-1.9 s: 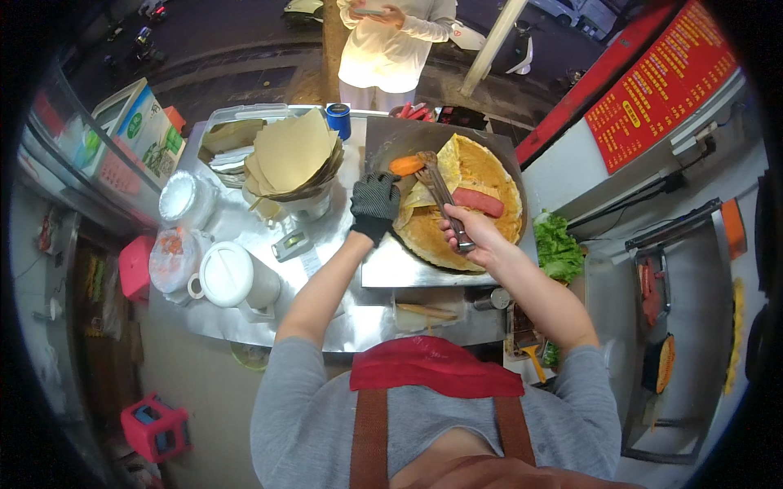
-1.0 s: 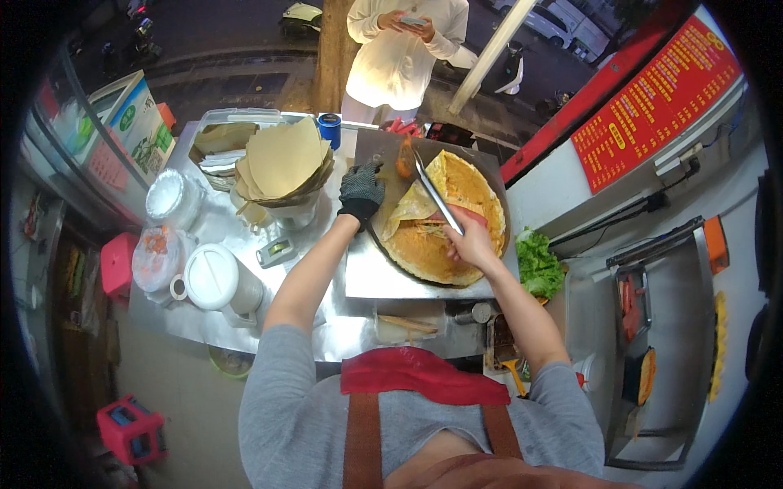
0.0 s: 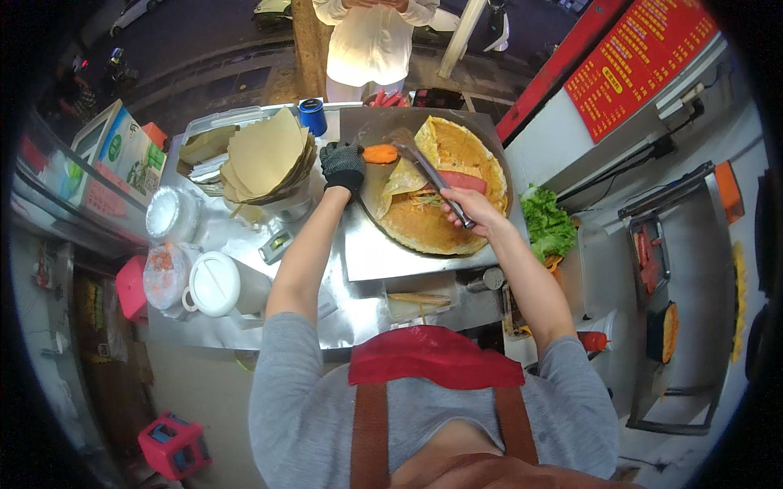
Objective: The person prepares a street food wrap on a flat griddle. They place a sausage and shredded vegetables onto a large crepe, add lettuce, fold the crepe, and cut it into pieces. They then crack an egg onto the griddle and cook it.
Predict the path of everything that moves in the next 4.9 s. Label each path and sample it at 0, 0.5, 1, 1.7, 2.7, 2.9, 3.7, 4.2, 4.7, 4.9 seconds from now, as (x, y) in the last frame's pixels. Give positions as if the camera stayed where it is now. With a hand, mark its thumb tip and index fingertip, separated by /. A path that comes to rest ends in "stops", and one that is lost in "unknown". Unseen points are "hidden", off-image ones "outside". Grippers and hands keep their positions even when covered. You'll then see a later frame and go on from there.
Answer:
metal tongs: (436, 180) (423, 192) (533, 239) (521, 267) (480, 244) (504, 255) (508, 252) (524, 265) (519, 266) (518, 268)
orange meat slice: (380, 154) (378, 149) (511, 177) (500, 200) (454, 176) hidden hidden hidden hidden hidden
long pink sausage slice: (460, 182) (460, 182) (460, 182) (460, 182) (451, 159) (454, 177) (436, 179) (436, 179) (456, 182) (462, 181)
left hand: (359, 155)/(360, 152) (363, 158)/(360, 152) (395, 179)/(389, 173) (433, 194)/(445, 156) (432, 179)/(424, 140) (433, 186)/(437, 151) (368, 155)/(367, 146) (370, 152)/(374, 136) (424, 191)/(427, 160) (426, 189)/(429, 155)
right hand: (445, 191)/(441, 195) (432, 207)/(429, 213) (536, 268)/(528, 261) (525, 297)/(519, 293) (481, 271)/(470, 271) (500, 279)/(490, 278) (510, 279)/(501, 274) (522, 295)/(513, 290) (520, 298)/(513, 286) (520, 301)/(513, 289)

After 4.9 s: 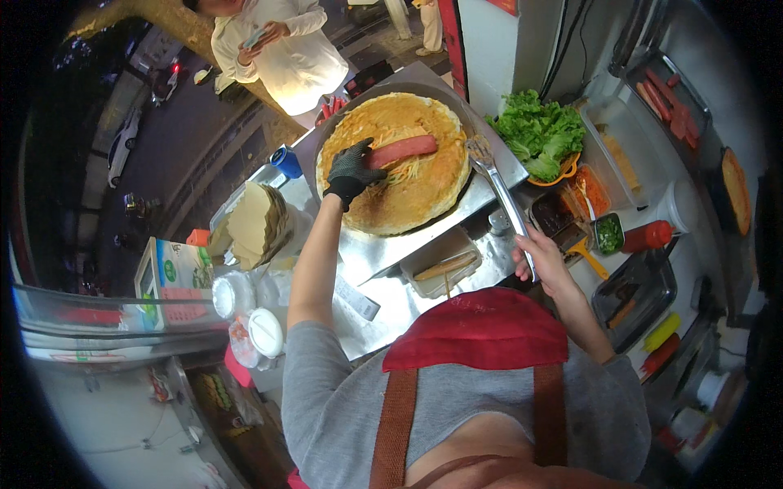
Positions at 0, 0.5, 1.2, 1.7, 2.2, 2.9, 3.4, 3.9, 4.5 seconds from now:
metal tongs: (505, 202) (474, 188) (528, 152) (477, 178) (464, 189) (515, 193) (505, 199) (499, 188) (499, 199)
long pink sausage slice: (401, 150) (369, 127) (383, 140) (372, 178) stops
rectangular crispy cracker: (399, 139) (401, 153) (449, 92) (396, 142) (392, 149) (384, 159) stops
left hand: (384, 173)/(372, 142) (359, 155)/(339, 129) (374, 164)/(353, 139) (385, 182)/(359, 146) (384, 176)/(363, 146) (386, 183)/(364, 151) (453, 174)/(439, 166) (422, 156)/(415, 157) (420, 157)/(416, 159)
right hand: (520, 238)/(513, 225) (489, 209)/(480, 206) (540, 185)/(532, 177) (496, 201)/(486, 197) (481, 208)/(472, 204) (532, 223)/(524, 213) (532, 230)/(521, 221) (527, 208)/(518, 208) (527, 220)/(516, 211)

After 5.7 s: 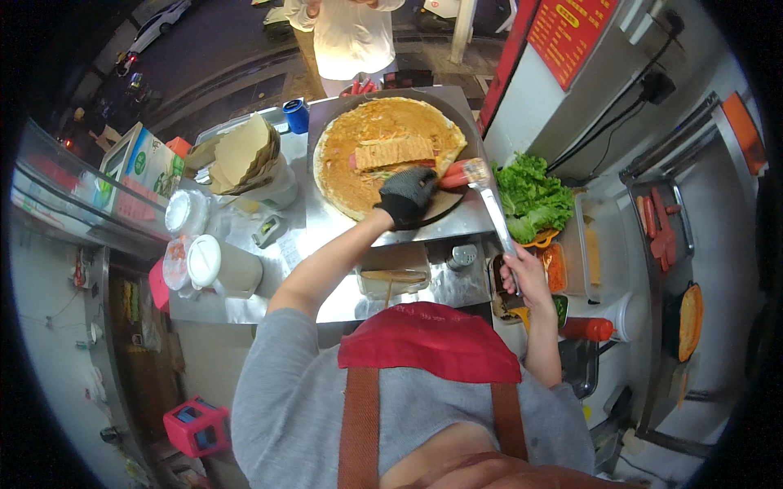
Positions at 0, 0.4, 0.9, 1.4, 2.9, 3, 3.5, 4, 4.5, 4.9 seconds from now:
metal tongs: (497, 220) (451, 187) (446, 177) (478, 230) (438, 228) (439, 228) (439, 230) (426, 222) (424, 222) (499, 225)
short split pink sausage: (458, 176) (402, 143) (395, 151) stops
left hand: (435, 181)/(432, 176) (420, 220)/(420, 210) (374, 257)/(372, 246) (293, 317)/(301, 328) (288, 278)/(291, 273) (288, 279)/(291, 273) (287, 278)/(291, 273) (288, 278)/(292, 275) (286, 279)/(290, 276) (297, 296)/(293, 289)
right hand: (506, 254)/(503, 238) (467, 219)/(461, 207) (456, 221)/(469, 201) (463, 243)/(470, 227) (413, 258)/(417, 260) (414, 259)/(419, 260) (416, 263)/(423, 256) (417, 255)/(410, 247) (419, 250)/(413, 242) (483, 250)/(488, 238)

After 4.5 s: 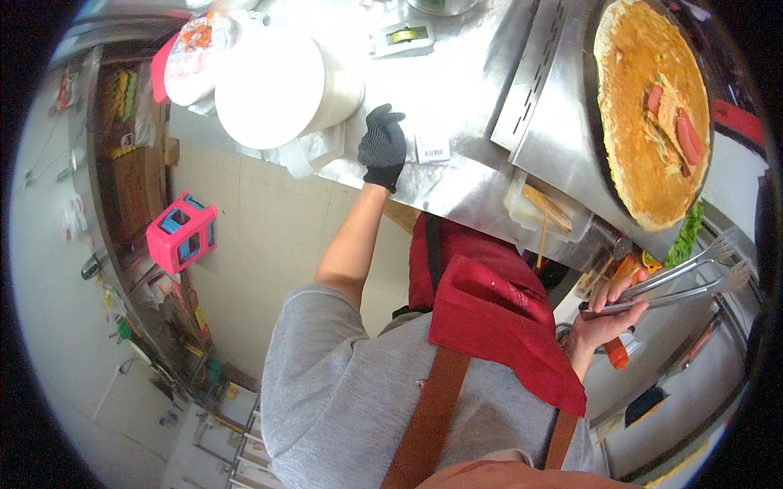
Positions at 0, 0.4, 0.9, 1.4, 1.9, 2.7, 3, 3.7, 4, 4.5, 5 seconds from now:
metal tongs: (673, 284) (682, 311) (671, 337) (669, 331) (662, 296) (658, 333) (664, 296) (666, 313) (664, 331) (661, 330) (650, 315)
green lettuce leaves: hidden hidden hidden hidden (671, 266) (669, 247) (668, 257) (672, 251) (666, 258) (675, 270) (651, 280)
left hand: (394, 122)/(399, 117) (419, 173)/(415, 160) (553, 242)/(558, 232) (612, 259)/(614, 249) (629, 291)/(634, 287) (673, 259)/(670, 253) (674, 270)/(676, 256) (686, 256)/(682, 251) (680, 259)/(675, 265) (673, 290)/(679, 270) (665, 298)/(663, 286)
right hand: (649, 304)/(642, 268) (661, 317)/(664, 295) (649, 353)/(648, 349) (655, 346)/(660, 344) (648, 319)/(655, 311) (640, 364)/(652, 349) (653, 312)/(651, 301) (648, 333)/(653, 320) (642, 363)/(654, 349) (639, 363)/(647, 347) (630, 354)/(638, 334)

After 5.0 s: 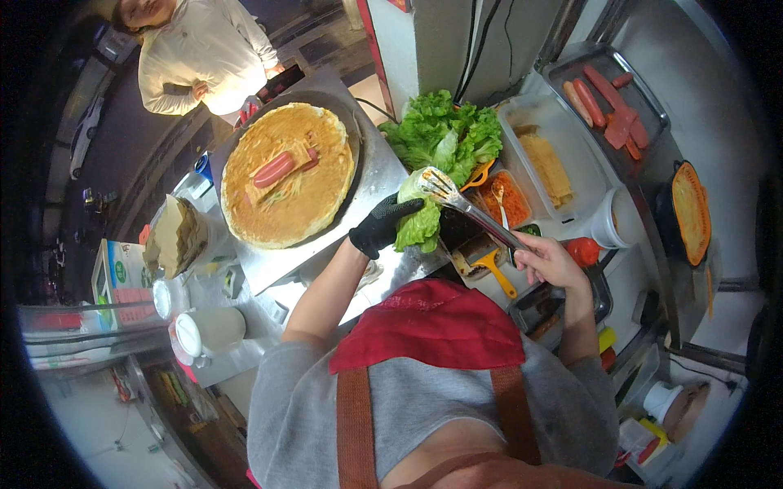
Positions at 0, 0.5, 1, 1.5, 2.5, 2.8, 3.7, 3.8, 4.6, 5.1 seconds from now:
metal tongs: (475, 214) (490, 173) (473, 168) (355, 202) (303, 275) (298, 304) (289, 263) (296, 254) (319, 197) (323, 180)
green lettuce leaves: (420, 210) (412, 215) (362, 191) (280, 217) (250, 285) (252, 317) (228, 285) (234, 274) (250, 185) (257, 138)
left hand: (422, 203)/(433, 194) (412, 207)/(420, 201) (354, 181)/(360, 166) (279, 215)/(286, 194) (249, 269)/(266, 252) (265, 310)/(271, 295) (234, 281)/(243, 273) (239, 272)/(249, 266) (263, 178)/(263, 157) (253, 142)/(256, 133)
right hand: (519, 255)/(509, 232) (505, 204)/(503, 195) (514, 218)/(506, 193) (417, 238)/(400, 216) (356, 264)/(320, 254) (344, 284)/(310, 275) (322, 271)/(323, 279) (330, 265)/(329, 273) (346, 226)/(340, 222) (347, 205)/(343, 198)

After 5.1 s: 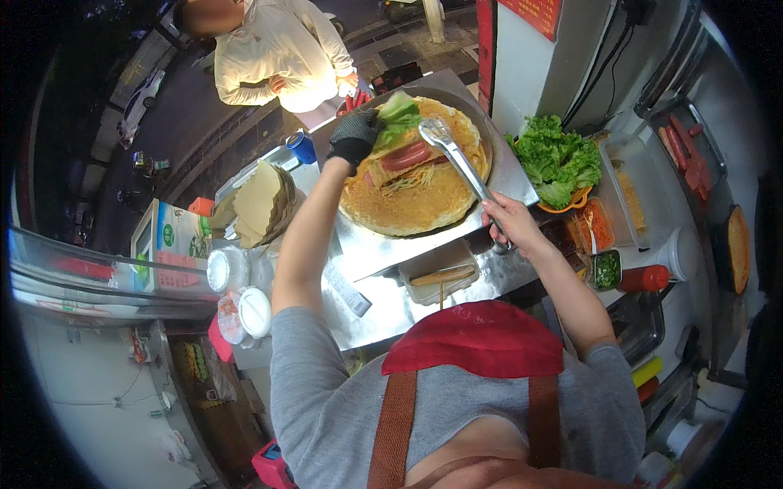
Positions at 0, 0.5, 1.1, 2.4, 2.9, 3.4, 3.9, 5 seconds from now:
metal tongs: (466, 175) (454, 184) (529, 168) (457, 120) (455, 121) (463, 126) (466, 191) (463, 173)
large crepe: (414, 166) (414, 166) (414, 166) (406, 148) (403, 146) (406, 145) (406, 145) (392, 146)
green lettuce leaves: (396, 120) (398, 149) (408, 148) hidden (374, 155) stops
left hand: (386, 124)/(388, 115) (403, 169)/(409, 150) (408, 162)/(410, 152) (405, 147)/(398, 146) (417, 172)/(419, 149) (431, 174)/(420, 143) (426, 158)/(418, 139) (429, 150)/(408, 118)
right hand: (489, 202)/(480, 196) (470, 209)/(462, 208) (541, 197)/(541, 172) (518, 115)/(501, 102) (506, 118)/(490, 108) (499, 144)/(496, 134) (475, 209)/(470, 210) (493, 212)/(488, 185)

